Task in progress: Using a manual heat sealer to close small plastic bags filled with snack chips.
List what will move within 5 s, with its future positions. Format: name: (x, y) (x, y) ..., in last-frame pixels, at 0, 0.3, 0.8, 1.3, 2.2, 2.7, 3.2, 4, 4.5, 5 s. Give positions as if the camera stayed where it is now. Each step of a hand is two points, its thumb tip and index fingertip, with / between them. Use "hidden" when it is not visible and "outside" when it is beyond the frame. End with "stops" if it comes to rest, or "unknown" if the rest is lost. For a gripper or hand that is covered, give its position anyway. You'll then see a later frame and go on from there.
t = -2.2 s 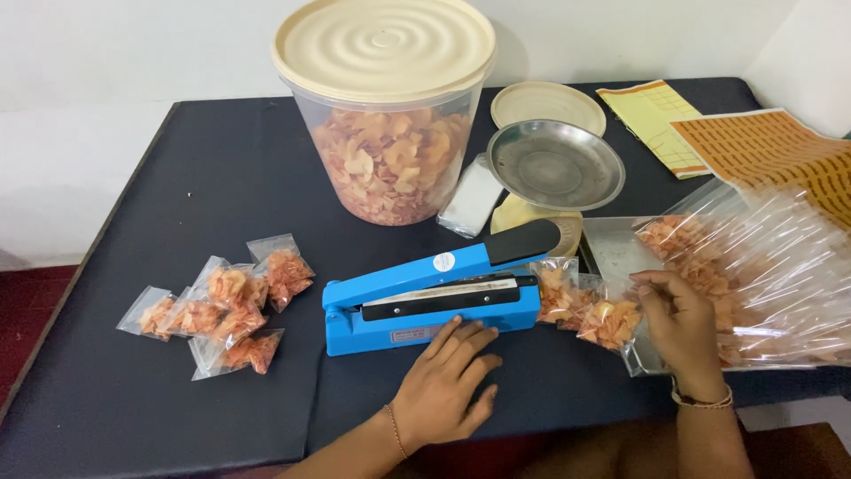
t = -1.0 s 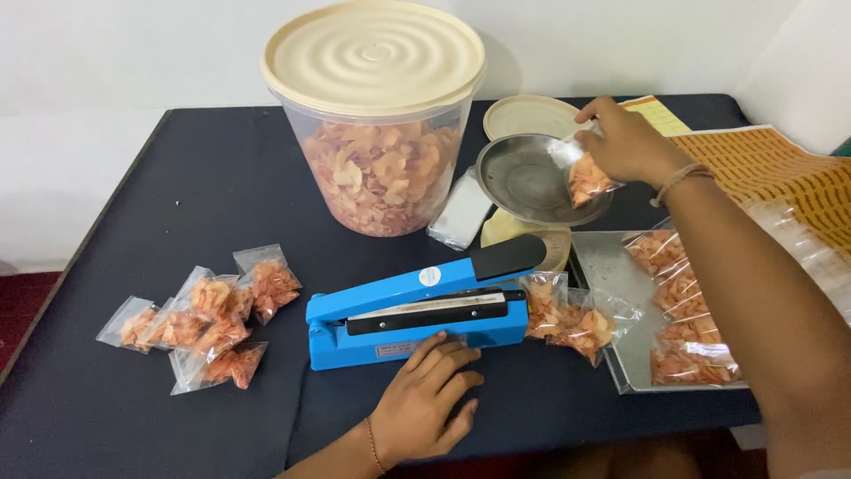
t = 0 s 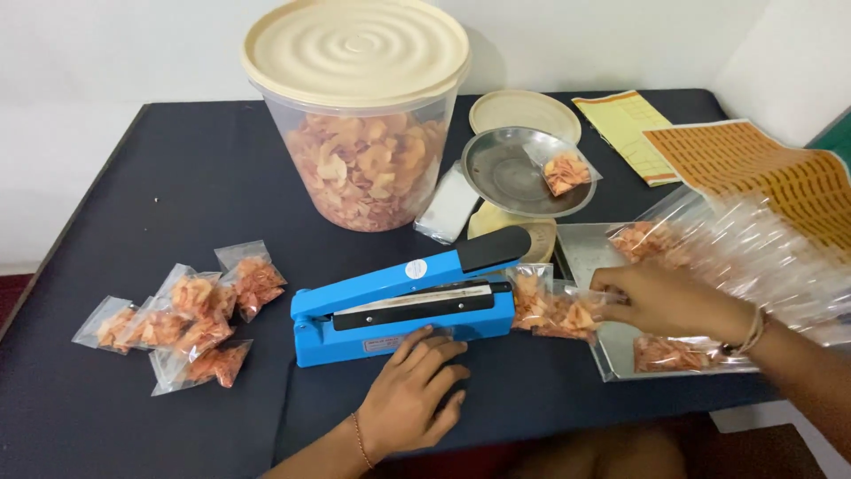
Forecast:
small clear bag of chips: (576, 315) (574, 215) (511, 159) stops
small clear bag of chips: (531, 295) (531, 295) (531, 295) (531, 295) (549, 294) (567, 154) (548, 156) stops
small clear bag of chips: hidden (554, 317) (554, 317) (554, 317) (554, 317) (554, 317) (554, 317) (554, 317) (565, 294) (578, 212)
right hand: (597, 316)/(608, 316) (605, 191)/(586, 187) (531, 131)/(525, 121) (557, 161)/(577, 150) (571, 274)/(573, 284) (572, 98)/(578, 97) (551, 106)/(564, 94) (549, 324)/(551, 279) (553, 312)/(562, 291) (583, 211)/(582, 206)

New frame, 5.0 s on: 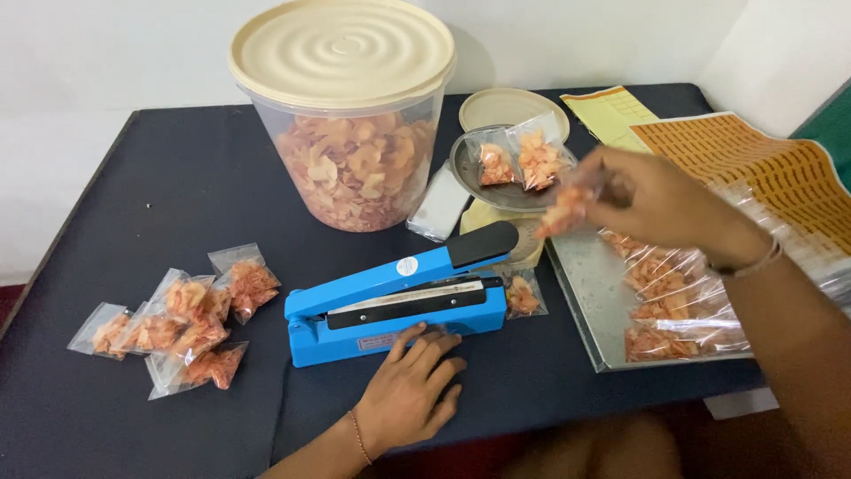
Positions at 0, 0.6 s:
small clear bag of chips: (565, 209) (501, 156)
right hand: (573, 208)/(573, 204) (511, 143)/(511, 122)

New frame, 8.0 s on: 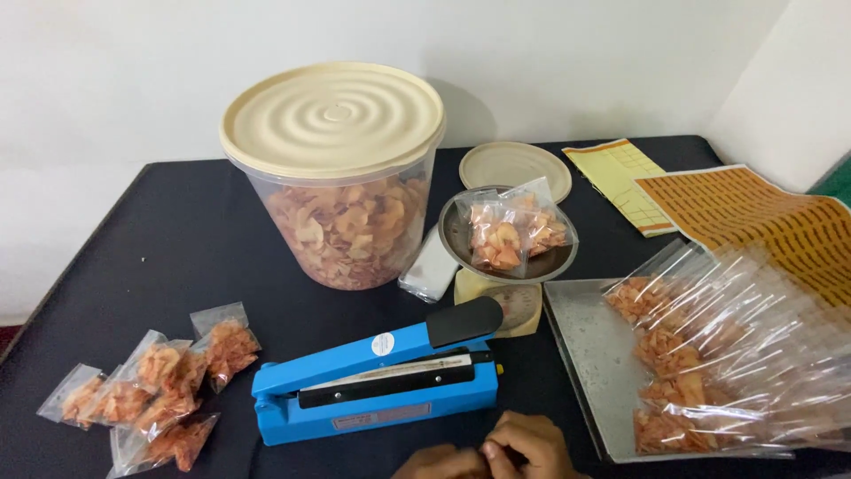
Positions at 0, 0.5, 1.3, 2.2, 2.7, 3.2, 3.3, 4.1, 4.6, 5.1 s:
small clear bag of chips: (541, 222) (541, 222) (541, 222) (541, 222) (541, 222) (541, 222) (541, 222) (525, 202) (336, 296) (208, 373)
small clear bag of chips: hidden hidden hidden (483, 231) (406, 249) (268, 441) (228, 401) hidden hidden outside
small clear bag of chips: (500, 239) (503, 239) (485, 250) (81, 363) (92, 369) (50, 404) stops
left hand: (483, 472)/outside (467, 436)/(481, 415) (392, 464)/(391, 425) (102, 361)/(49, 353) (127, 356)/(89, 356) (289, 441)/(285, 431) (240, 392)/(251, 398) (124, 365)/(88, 353) (99, 376)/(80, 338) (226, 391)/(212, 368)
right hand: (486, 442)/(490, 454) (522, 222)/(531, 185) (506, 214)/(502, 201) (482, 206)/(476, 187) (422, 193)/(403, 172) (263, 438)/(231, 410) (309, 343)/(283, 312) (550, 156)/(537, 156) (359, 229)/(352, 216) (267, 311)/(243, 287)

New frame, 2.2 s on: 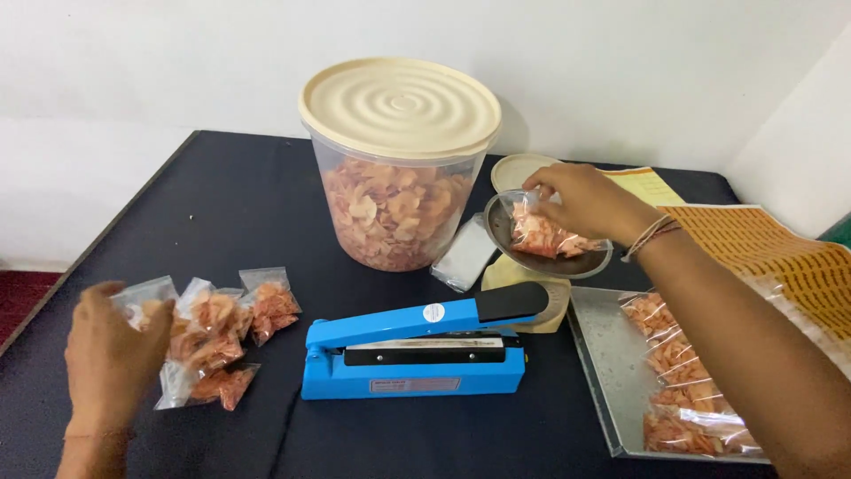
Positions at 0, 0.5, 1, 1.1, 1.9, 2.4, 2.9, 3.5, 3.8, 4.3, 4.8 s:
small clear bag of chips: hidden hidden hidden hidden (584, 244) (584, 244) (584, 244) (584, 244) (584, 244) (584, 244) (556, 230)
small clear bag of chips: (527, 216) (527, 216) (527, 216) (527, 216) (527, 216) (527, 216) (527, 216) (525, 217) (522, 213) (529, 198) (422, 247)
small clear bag of chips: (576, 243) (576, 243) (576, 243) (576, 243) (576, 207) (451, 249) (283, 320) (195, 291) (189, 293) (192, 305) (196, 319)
small clear bag of chips: (536, 228) (500, 223) (352, 377) (309, 343) hidden hidden (97, 405) stops
small clear bag of chips: (146, 303) (158, 309) (135, 330) stops
left hand: (168, 304)/(120, 290) (191, 302)/(153, 299) (354, 389)/(351, 379) (312, 340)/(319, 348) (186, 310)/(153, 295) (199, 305)/(172, 274) (295, 340)/(282, 318) (206, 302)/(163, 284) (208, 304)/(146, 280) (254, 300)/(237, 277) (445, 304)/(396, 212)
right hand: (532, 207)/(526, 190) (501, 182)/(484, 162) (352, 373)/(327, 344) (391, 299)/(373, 269) (602, 169)/(589, 167) (461, 200)/(456, 189) (376, 260)/(356, 237) (531, 206)/(534, 174) (509, 235)/(523, 182) (508, 224)/(538, 184) (409, 295)/(410, 217)

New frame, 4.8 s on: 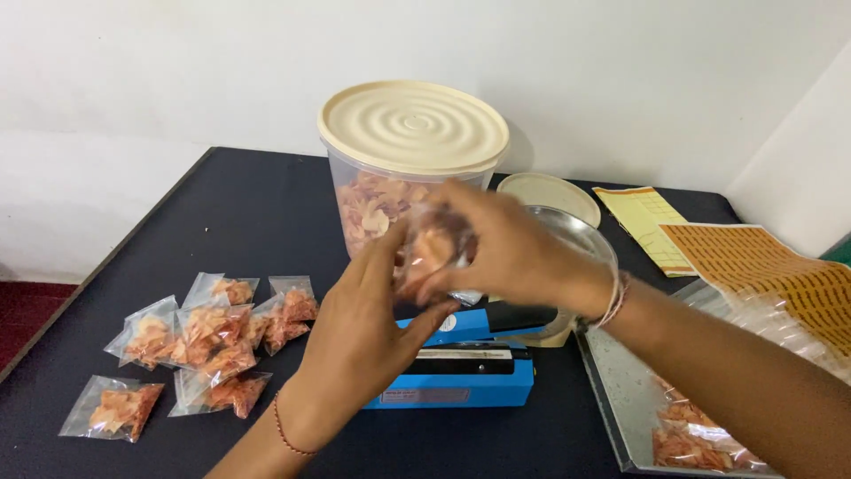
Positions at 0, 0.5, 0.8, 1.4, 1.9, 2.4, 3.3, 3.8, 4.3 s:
small clear bag of chips: (558, 242) (537, 233) (550, 246) (554, 233) (483, 332) (310, 255) (329, 333) stops
small clear bag of chips: (432, 253) (261, 243) (243, 276) (248, 291) (252, 303) stops
left hand: (453, 307)/(408, 219) (284, 273)/(250, 248) (247, 293)/(221, 303) (292, 256)/(241, 211) (496, 400)/(482, 319) (296, 255)/(292, 250) (322, 268)/(294, 318) outside outside
right hand: (418, 299)/(420, 225) (523, 235)/(522, 193) (549, 246)/(556, 222) (556, 244)/(557, 216) (483, 364)/(525, 319) (420, 455)/(412, 443) (646, 477)/(647, 471) (737, 478)/outside (742, 464)/outside

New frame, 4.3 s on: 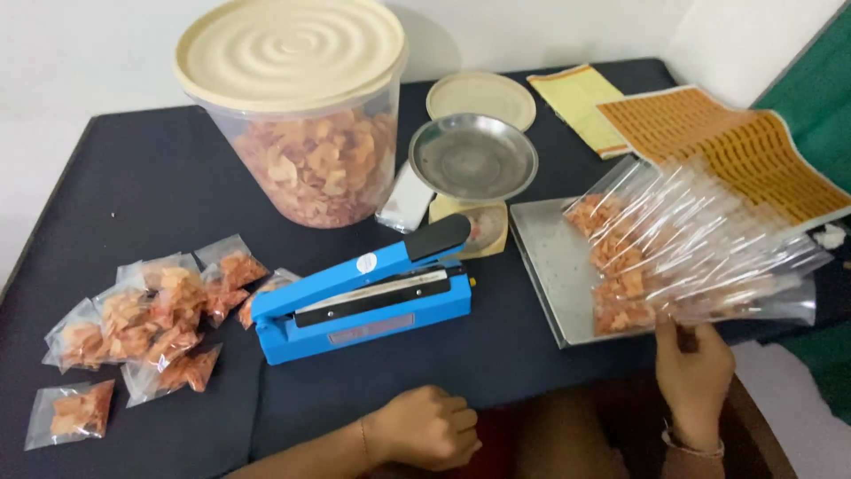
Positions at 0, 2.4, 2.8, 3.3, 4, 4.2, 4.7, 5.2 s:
long clear bag of chips: (658, 313) (498, 363) (468, 346) (470, 377) (474, 370) (477, 370) (500, 378) (471, 359)
blue manual heat sealer: (363, 302) (363, 302) (363, 302) (363, 302) (406, 289) (413, 287) stops
left hand: (486, 441)/(453, 440) (474, 413)/(459, 415) (467, 343)/(443, 331) (267, 315)/(255, 291) (338, 343)/(300, 297) (351, 349)/(310, 296) (370, 403)/(369, 367) (466, 358)/(444, 346)
right hand: (663, 317)/(667, 328) (504, 339)/(509, 346) (479, 332)/(487, 337) (483, 356)/(484, 360) (486, 344)/(491, 341) (493, 346)/(498, 345) (506, 363)/(513, 368) (486, 346)/(486, 348)

